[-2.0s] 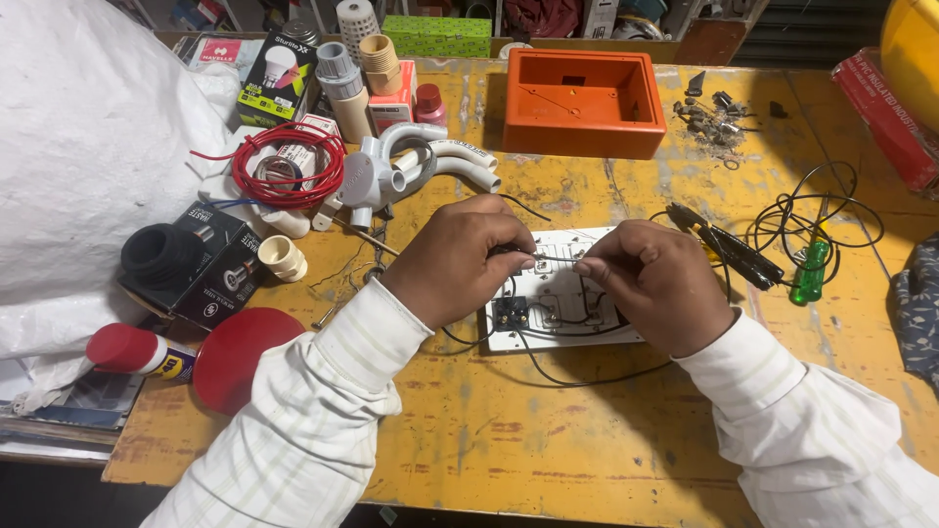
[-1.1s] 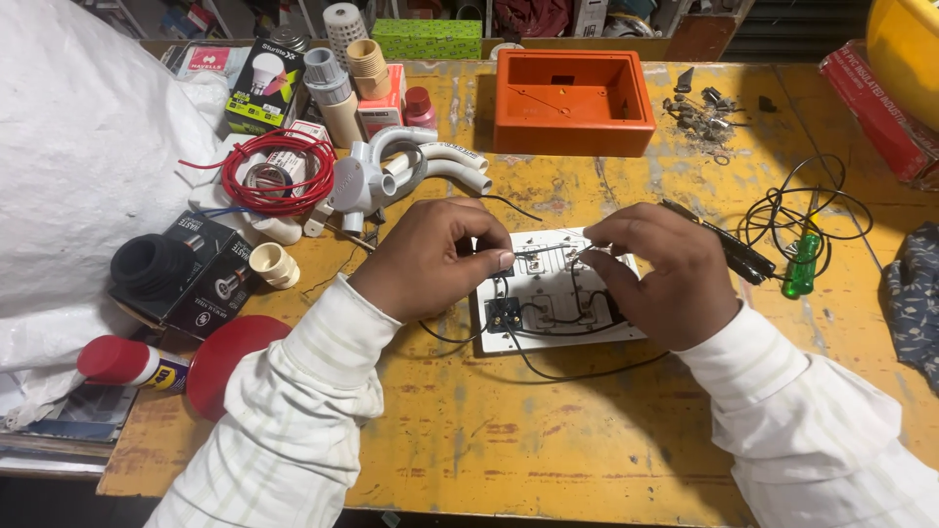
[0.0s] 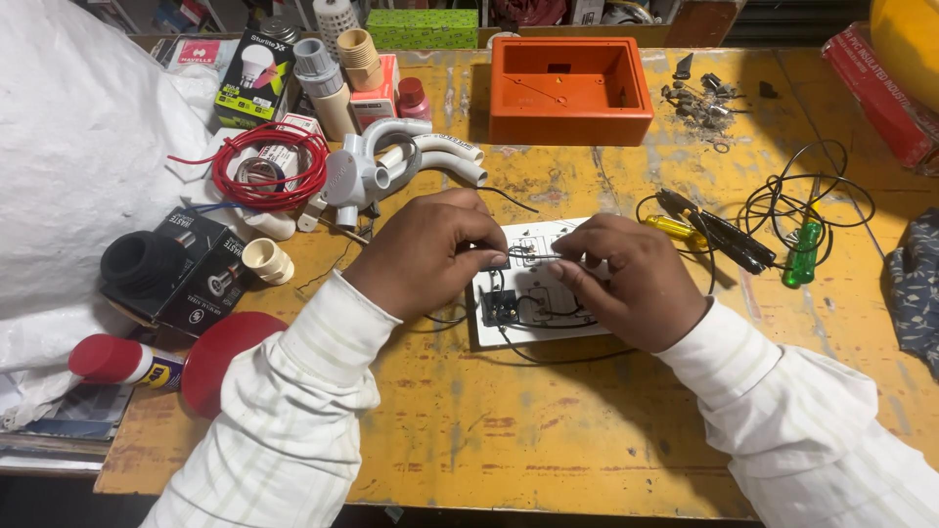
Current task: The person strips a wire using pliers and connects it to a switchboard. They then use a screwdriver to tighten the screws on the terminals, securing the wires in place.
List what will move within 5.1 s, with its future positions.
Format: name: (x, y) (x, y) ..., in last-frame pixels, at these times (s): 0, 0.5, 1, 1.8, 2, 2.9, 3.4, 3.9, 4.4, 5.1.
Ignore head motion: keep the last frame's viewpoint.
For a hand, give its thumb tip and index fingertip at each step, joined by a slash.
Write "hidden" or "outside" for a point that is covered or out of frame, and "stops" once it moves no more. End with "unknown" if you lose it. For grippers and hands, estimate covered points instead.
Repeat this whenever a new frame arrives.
short black wire: (534, 257) (540, 269) (512, 249) (511, 250) (512, 251) (512, 250) (469, 240) (459, 226) (457, 225) (517, 244)
left hand: (500, 262)/(495, 253) (514, 267)/(506, 262) (483, 257)/(480, 249) (483, 254)/(476, 246) (484, 254)/(476, 246) (486, 254)/(480, 246) (462, 230)/(447, 211) (482, 251)/(478, 201) (480, 251)/(470, 207) (493, 246)/(489, 237)
right hand: (563, 264)/(565, 255) (577, 293)/(573, 287) (600, 232)/(602, 232) (588, 241)/(599, 235) (588, 243)/(599, 235) (586, 244)/(599, 236) (579, 291)/(594, 216) (586, 334)/(586, 197) (588, 336)/(587, 192) (578, 340)/(590, 204)

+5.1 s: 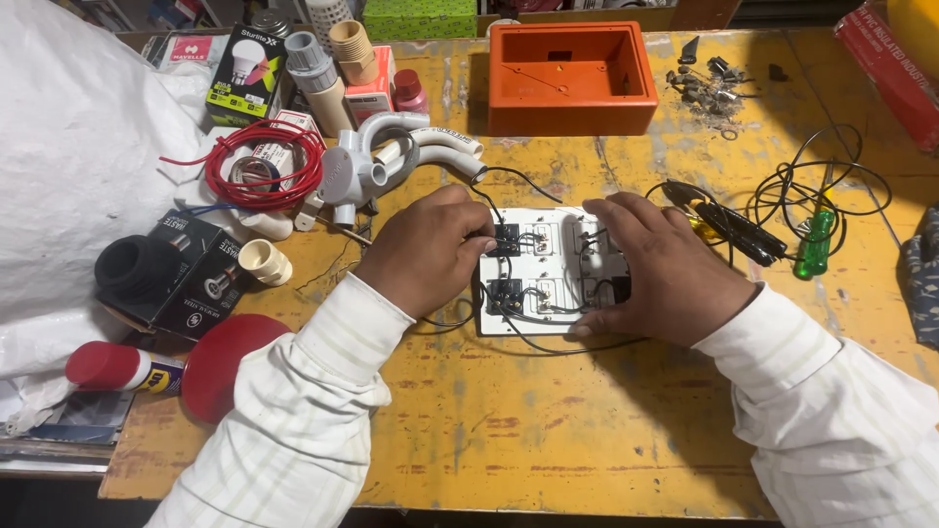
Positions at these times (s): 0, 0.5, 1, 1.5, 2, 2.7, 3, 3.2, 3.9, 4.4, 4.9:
left hand: (489, 244)/(484, 235) (491, 244)/(486, 237) (491, 244)/(486, 238) (499, 245)/(493, 236) (498, 245)/(493, 242) (496, 249)/(494, 246) (499, 247)/(497, 247) (502, 249)/(499, 248) (497, 249)/(495, 248) (491, 248)/(491, 246) (488, 251)/(490, 254)
right hand: (578, 338)/(588, 198) (583, 338)/(585, 198) (579, 339)/(585, 198) (579, 339)/(586, 198) (581, 339)/(587, 198) (583, 338)/(587, 202) (584, 340)/(587, 203) (584, 340)/(587, 204) (590, 337)/(587, 210) (594, 336)/(588, 218) (590, 339)/(586, 219)

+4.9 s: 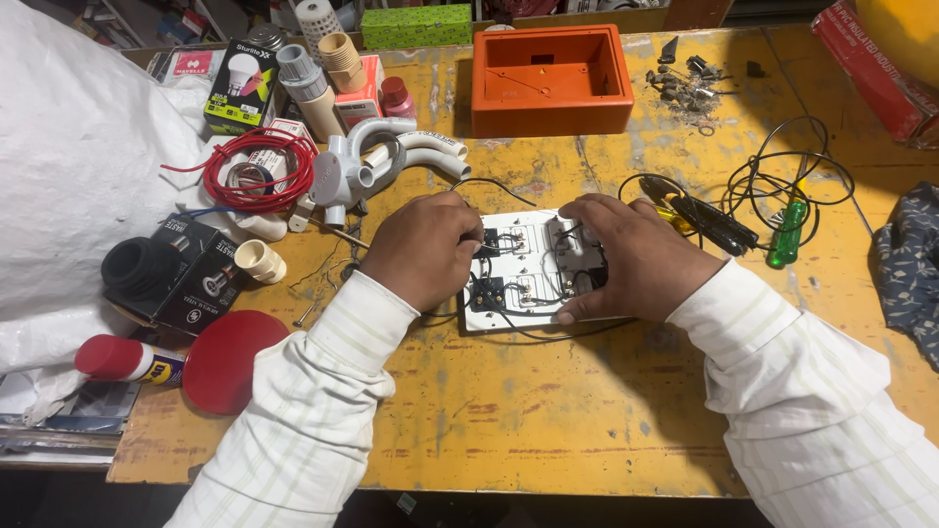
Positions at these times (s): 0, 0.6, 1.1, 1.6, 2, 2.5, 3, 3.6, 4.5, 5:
short black wire: (500, 242) (500, 243) (502, 243) (499, 243) (506, 244) (495, 242) (497, 243) (494, 244) (512, 246) (520, 243)
left hand: (468, 243)/(470, 246) (469, 244)/(471, 245) (468, 247)/(469, 247) (476, 245)/(474, 238) (487, 247)/(483, 243) (465, 237)/(463, 235) (475, 243)/(471, 242) (476, 247)/(474, 244) (481, 261)/(482, 236) (482, 262)/(478, 227)
right hand: (567, 326)/(562, 211) (565, 326)/(564, 209) (567, 326)/(564, 208) (566, 324)/(562, 208) (566, 326)/(562, 211) (566, 327)/(562, 212) (562, 312)/(559, 208) (536, 248)/(532, 241) (554, 243)/(553, 230) (563, 244)/(562, 232)

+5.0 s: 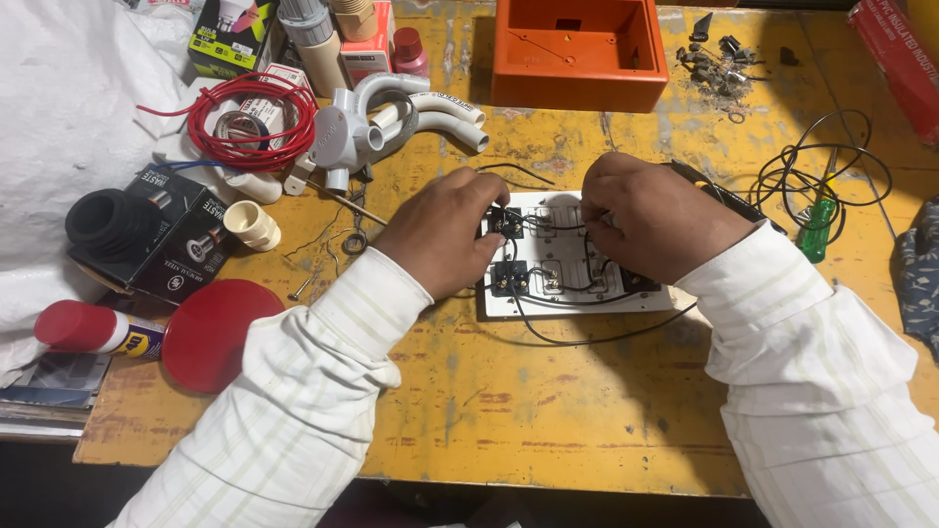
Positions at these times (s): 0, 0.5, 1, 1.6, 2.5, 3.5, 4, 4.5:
short black wire: (555, 226) (571, 230) (534, 231) (534, 231) (534, 231) hidden hidden hidden
left hand: (500, 242)/(500, 204) (542, 217)/(542, 202) (397, 82)/(392, 67) (455, 198)/(450, 197) (560, 198)/(556, 192) (524, 231)/(529, 223) stops
right hand: (591, 229)/(590, 216) (587, 237)/(586, 219) (729, 84)/(730, 89) (679, 138)/(684, 141) (586, 212)/(591, 200) (567, 234)/(551, 220) stops

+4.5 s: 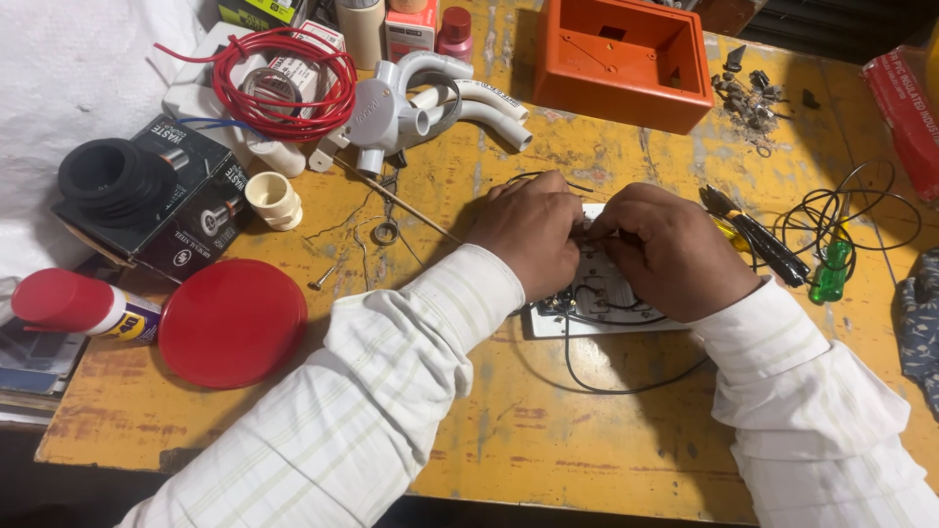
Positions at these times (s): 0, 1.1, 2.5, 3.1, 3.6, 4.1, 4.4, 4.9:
right hand: (609, 248)/(599, 235) (622, 251)/(614, 241) (617, 240)/(610, 203) (615, 243)/(602, 208) (614, 243)/(606, 196) (627, 240)/(615, 187) (624, 237)/(625, 182) (621, 240)/(617, 184)

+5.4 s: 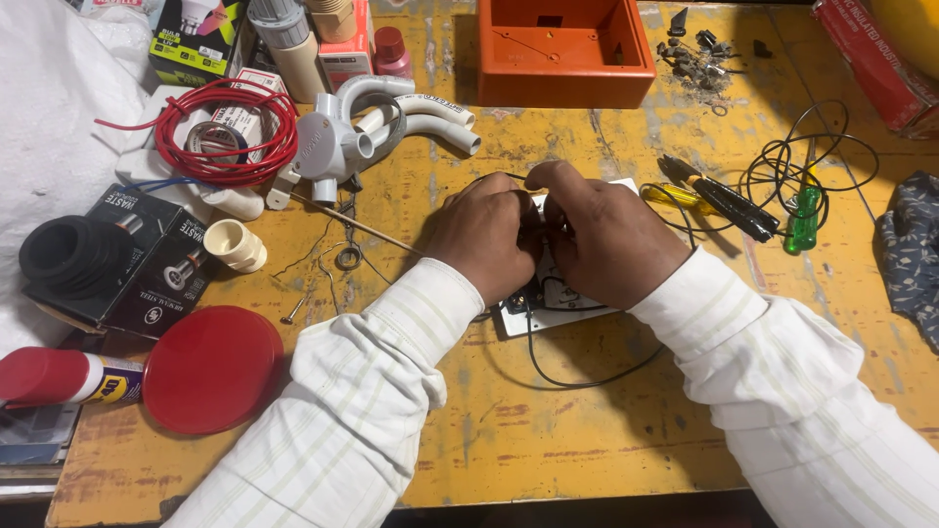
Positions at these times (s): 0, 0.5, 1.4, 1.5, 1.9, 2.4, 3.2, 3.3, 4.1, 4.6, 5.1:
yellow screwdriver: (679, 197) (679, 197) (679, 197) (679, 197) (679, 197) (704, 172) (766, 110) (688, 141) (586, 178) stops
black-handled pliers: (722, 199) (722, 199) (722, 199) (722, 199) (722, 199) (671, 169) (692, 174) (692, 174) hidden hidden hidden
right hand: (557, 231)/(535, 177) (557, 230)/(539, 181) (562, 231)/(547, 187) (557, 235)/(544, 189) (555, 234)/(542, 194) (663, 193)/(671, 166) (829, 73)/(874, 42) (741, 110)/(776, 81) (610, 171)/(615, 141) (612, 171)/(613, 139) (596, 174)/(607, 146)

